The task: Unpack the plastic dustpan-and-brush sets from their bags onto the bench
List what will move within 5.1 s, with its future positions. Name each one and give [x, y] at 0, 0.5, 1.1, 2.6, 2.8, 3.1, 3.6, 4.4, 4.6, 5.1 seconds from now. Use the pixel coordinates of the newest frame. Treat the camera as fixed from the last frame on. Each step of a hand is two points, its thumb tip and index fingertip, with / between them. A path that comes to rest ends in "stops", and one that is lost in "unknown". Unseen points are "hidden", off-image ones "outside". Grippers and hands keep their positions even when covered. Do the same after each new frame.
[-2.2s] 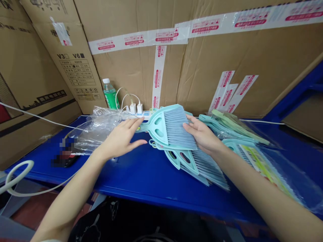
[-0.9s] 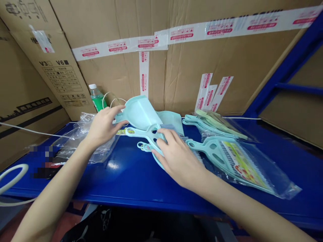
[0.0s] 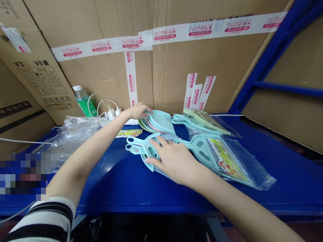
light blue hand brush: [159, 143] [166, 158] stops
light blue dustpan: [212, 158] [210, 161] [214, 152] [208, 157] [211, 154] [191, 141] [136, 135] [129, 139] stops
light blue hand brush: [208, 152] [207, 157] [214, 149] [206, 154] [209, 150] [190, 138] [135, 132] [129, 136] stops
clear plastic bag: [233, 161] [246, 163] [223, 156] [219, 161] [221, 160] [205, 146] [145, 135] [141, 141] stops
yellow paper label: [225, 158] [226, 157] [228, 156] [220, 162] [224, 160] [206, 148] [149, 132] [144, 137] stops
left hand: [148, 115]/[152, 116] [153, 117]/[157, 118] [142, 150]/[155, 144] [177, 147]/[176, 133] [183, 137]/[182, 128] [165, 133]/[160, 124] [112, 136]/[115, 130] [114, 142]/[116, 134] stops
right hand: [147, 157]/[150, 144] [191, 146]/[179, 145] [194, 138]/[188, 132] [180, 144]/[172, 131] unknown

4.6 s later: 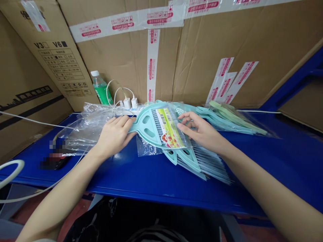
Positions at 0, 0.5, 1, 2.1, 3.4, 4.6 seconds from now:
light blue dustpan: [157, 128] [158, 129] [158, 130] [137, 109] [167, 135] [173, 122]
light blue hand brush: [155, 125] [156, 126] [156, 127] [135, 106] [163, 132] [170, 121]
clear plastic bag: [164, 131] [165, 132] [165, 133] [144, 108] [174, 137] [96, 124]
yellow paper label: [169, 128] [170, 129] [170, 129] [188, 110] hidden [145, 126]
left hand: [137, 131]/[136, 123] [137, 130]/[136, 122] [136, 131]/[136, 122] [117, 117]/[116, 110] [137, 133]/[146, 121] [71, 109]/[84, 111]
right hand: [174, 124]/[178, 124] [175, 125]/[180, 131] [179, 121]/[185, 129] [189, 118]/[185, 99] [175, 122]/[177, 122] [183, 108]/[185, 113]

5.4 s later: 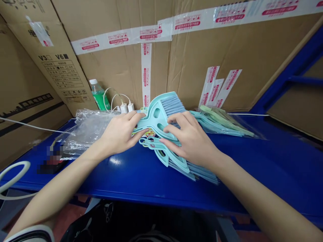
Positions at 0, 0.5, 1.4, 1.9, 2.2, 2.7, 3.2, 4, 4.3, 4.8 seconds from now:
light blue dustpan: [165, 114] [179, 104] [180, 106] [174, 109] [176, 109] [177, 110] [182, 112] [193, 119] [191, 118] [183, 116]
light blue hand brush: [166, 118] [203, 121] [211, 147] [206, 153] [208, 157] stops
light green dustpan: [223, 119] [223, 119] [223, 119] [223, 119] [223, 119] [223, 119] [241, 120] [244, 119] [244, 119] [233, 116]
green brush with grey bristles: [222, 117] [222, 117] [222, 117] [222, 117] [222, 117] [222, 117] [240, 118] [243, 117] [242, 117] [232, 114]
clear plastic bag: [236, 123] [236, 123] [236, 123] [236, 123] [236, 123] [236, 123] [252, 123] [254, 121] stops
left hand: [147, 127]/[144, 117] [161, 107]/[162, 99] [166, 102]/[166, 101] [161, 98]/[161, 98] [163, 99]/[160, 100] [164, 101]/[163, 100] [169, 104]/[169, 102] [178, 113]/[182, 111] [173, 113]/[180, 109] [162, 109]/[168, 106]
right hand: [160, 137]/[164, 136] [191, 115]/[193, 122] [204, 141]/[208, 150] [200, 147]/[206, 157] [211, 130]/[214, 138] [201, 124]/[201, 108] [210, 121]/[207, 105] [211, 120]/[209, 105] [211, 121]/[208, 106] [206, 122]/[204, 107]

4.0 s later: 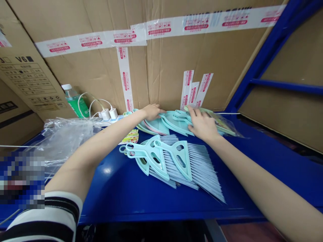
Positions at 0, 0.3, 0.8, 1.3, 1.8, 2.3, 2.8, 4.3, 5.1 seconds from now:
light blue dustpan: [174, 122] [172, 121] [164, 120] [164, 120] [164, 119] [164, 119] [164, 120] [147, 118] [147, 118]
light blue hand brush: [189, 161] [189, 161] [189, 161] [190, 162] [181, 156] [161, 153] [160, 158] stops
light green dustpan: [216, 122] [215, 122] [203, 120] [203, 120] [203, 120] [203, 120] [201, 120] [130, 141] [107, 147]
green brush with grey bristles: [215, 120] [214, 120] [202, 119] [202, 119] [202, 119] [202, 119] [200, 118] [127, 140] [105, 145]
clear plastic bag: [224, 123] [222, 124] [219, 126] [219, 126] [219, 126] [219, 126] [208, 124] [134, 146] [108, 152]
yellow paper label: hidden hidden hidden hidden hidden hidden hidden [148, 132] [130, 137]
left hand: [160, 118]/[165, 114] [155, 117]/[162, 113] [144, 114]/[150, 111] [147, 116]/[150, 114] [147, 116]/[151, 113] [147, 116]/[150, 113] [148, 116]/[150, 113] [111, 150]/[117, 130] [90, 155]/[99, 135]
right hand: [190, 123]/[187, 108] [190, 124]/[186, 110] [185, 126]/[183, 110] [166, 151]/[169, 147] [158, 145]/[161, 145] [138, 148]/[135, 143] [196, 116]/[193, 116] [158, 131]/[154, 132] [136, 135]/[131, 129]

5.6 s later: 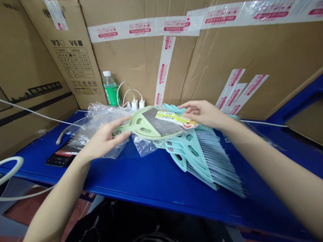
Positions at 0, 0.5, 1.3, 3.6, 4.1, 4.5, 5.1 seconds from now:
light green dustpan: [154, 126] [137, 105] [171, 137] [185, 124] [185, 126] [191, 122] [239, 103]
green brush with grey bristles: [151, 124] [133, 105] [163, 134] [177, 124] [177, 126] [182, 129] [217, 115]
clear plastic bag: [159, 130] [144, 107] [174, 141] [102, 135] [101, 130] stops
yellow paper label: [176, 120] [154, 124] hidden [154, 127] stops
left hand: [131, 132]/[132, 118] [115, 118]/[116, 111] [136, 140]/[145, 134] [116, 119]/[120, 114] [157, 134]/[155, 121] [165, 138]/[163, 127] [194, 118]/[193, 97]
right hand: [181, 117]/[174, 113] [165, 116]/[157, 116] [181, 127]/[187, 135] [194, 118]/[197, 124] [200, 115]/[197, 119] [174, 147]/[175, 145] [200, 125]/[200, 127]

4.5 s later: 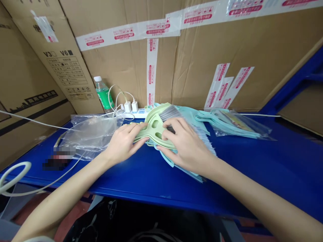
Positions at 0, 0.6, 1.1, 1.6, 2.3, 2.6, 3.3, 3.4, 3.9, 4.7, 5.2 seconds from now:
light green dustpan: [163, 120] [191, 100] [179, 91] [179, 96] [179, 100] [180, 105] [180, 105] [179, 105] [180, 105] [192, 107] [195, 114]
green brush with grey bristles: [164, 126] [187, 111] [200, 114] [180, 134] [180, 136] [180, 136] [216, 152] [213, 152] [216, 155] stops
left hand: [148, 137]/[148, 126] [174, 116]/[172, 96] [167, 93]/[163, 87] [166, 96]/[163, 90] [168, 99]/[165, 92] [168, 103]/[167, 95] [168, 103]/[167, 96] [169, 103]/[167, 96] [168, 103]/[167, 96] [176, 104]/[177, 99] [181, 107]/[183, 104]
right hand: [158, 144]/[159, 142] [179, 122]/[182, 124] [199, 120]/[201, 126] [177, 148]/[180, 145] [179, 149]/[182, 142] [180, 151]/[177, 144] [201, 145]/[199, 138] [201, 145]/[199, 139] [216, 120]/[212, 120] [228, 124]/[220, 114] [230, 124]/[221, 114]

